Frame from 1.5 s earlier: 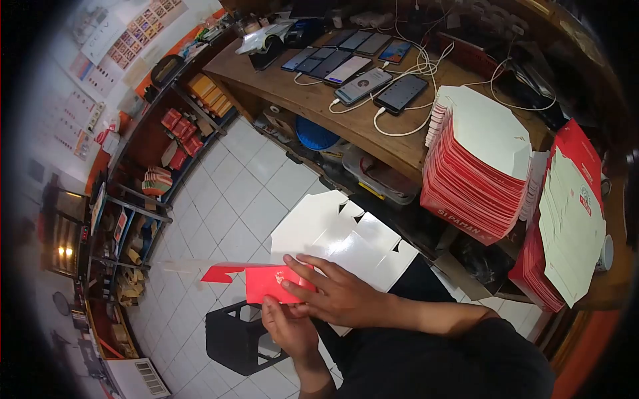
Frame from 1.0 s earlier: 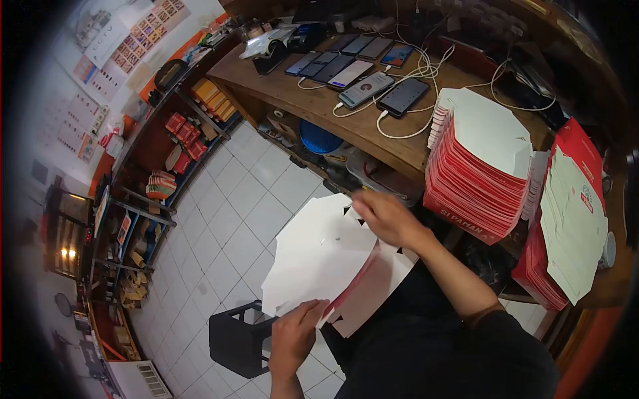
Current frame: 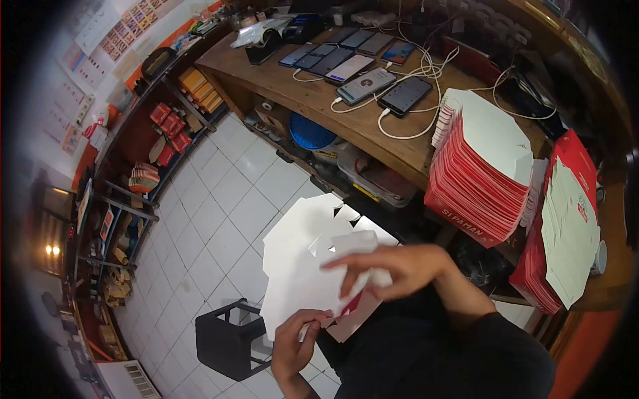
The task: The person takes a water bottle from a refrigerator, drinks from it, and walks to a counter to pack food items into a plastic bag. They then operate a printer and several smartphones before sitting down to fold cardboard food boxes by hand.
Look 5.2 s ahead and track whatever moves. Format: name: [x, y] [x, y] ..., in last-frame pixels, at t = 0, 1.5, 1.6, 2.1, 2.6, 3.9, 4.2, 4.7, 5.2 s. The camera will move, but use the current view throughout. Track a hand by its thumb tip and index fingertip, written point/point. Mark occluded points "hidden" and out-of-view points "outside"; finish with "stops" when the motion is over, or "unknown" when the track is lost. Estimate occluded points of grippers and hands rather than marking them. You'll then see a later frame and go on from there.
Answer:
red and white cardboard food box: [312, 284] [313, 286] [313, 285] [384, 112] [500, 136] [494, 133] stops
red and white cardboard food box: [312, 217] [312, 217] [312, 217] [312, 217] [312, 217] [333, 257] [296, 287] [291, 289] [317, 265]
left hand: [321, 322]/[327, 314] [328, 325]/[301, 287] [332, 328]/[311, 290] [289, 340]/[288, 329] [341, 335]/[336, 300] [330, 310]/[331, 296] [256, 328]/[265, 289] [278, 308]/[290, 288] [344, 336]/[357, 304]
right hand: [376, 292]/[335, 279] [349, 322]/[327, 317] [350, 328]/[329, 323] [472, 212]/[460, 195] [510, 176]/[509, 177] [362, 313]/[359, 253] [351, 321]/[315, 331] [338, 302]/[314, 292] [389, 200]/[378, 205]

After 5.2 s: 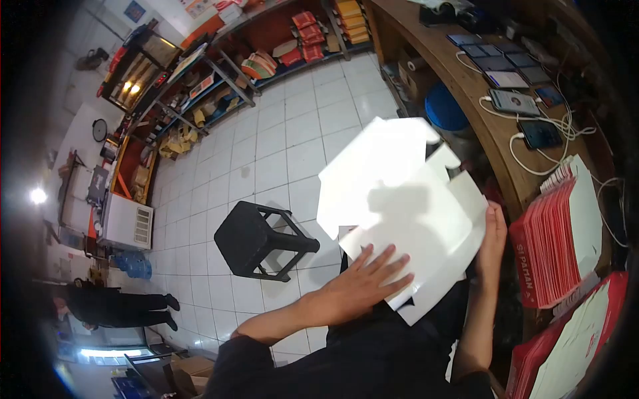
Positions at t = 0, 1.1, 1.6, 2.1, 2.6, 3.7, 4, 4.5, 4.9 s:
red and white cardboard food box: [404, 214] [421, 223] [427, 188] [596, 218] [587, 215] stops
red and white cardboard food box: [472, 246] [472, 246] [472, 246] [472, 246] [472, 246] [419, 205] [436, 208] [349, 210] [355, 193]
left hand: [377, 292]/[414, 270] [388, 266]/[401, 224] [339, 294]/[352, 283] [373, 301]/[391, 274] [416, 285]/[425, 267] [358, 237]/[369, 218] [381, 280]/[428, 243] [357, 235]/[373, 219] [370, 234]/[393, 225]
right hand: [490, 204]/[477, 203] [420, 263]/[423, 243] [489, 265]/[487, 250] [577, 258]/[577, 254] [550, 205]/[572, 192] [426, 275]/[438, 281] [407, 286]/[426, 237] [396, 295]/[386, 288] [402, 257]/[396, 228]

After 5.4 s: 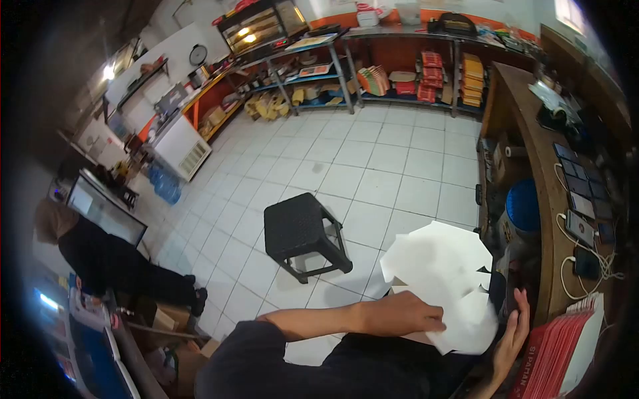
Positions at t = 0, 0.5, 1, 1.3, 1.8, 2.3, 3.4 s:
red and white cardboard food box: [447, 284] [491, 311] [499, 313] [578, 256] [587, 347] stops
red and white cardboard food box: [496, 275] [496, 275] [496, 275] [496, 275] [496, 275] [474, 281] [529, 312]
left hand: [422, 327]/[442, 323] [438, 308]/[456, 297] [429, 331]/[466, 317] [450, 317]/[473, 308] [424, 341]/[454, 322] [441, 336]/[452, 327] [460, 322]/[464, 320]
right hand: [520, 308]/[517, 300] [461, 344]/[479, 328] [454, 361]/[476, 336] [559, 359]/[569, 340] [569, 366]/[564, 371] [570, 324]/[586, 322] [451, 350]/[494, 321]

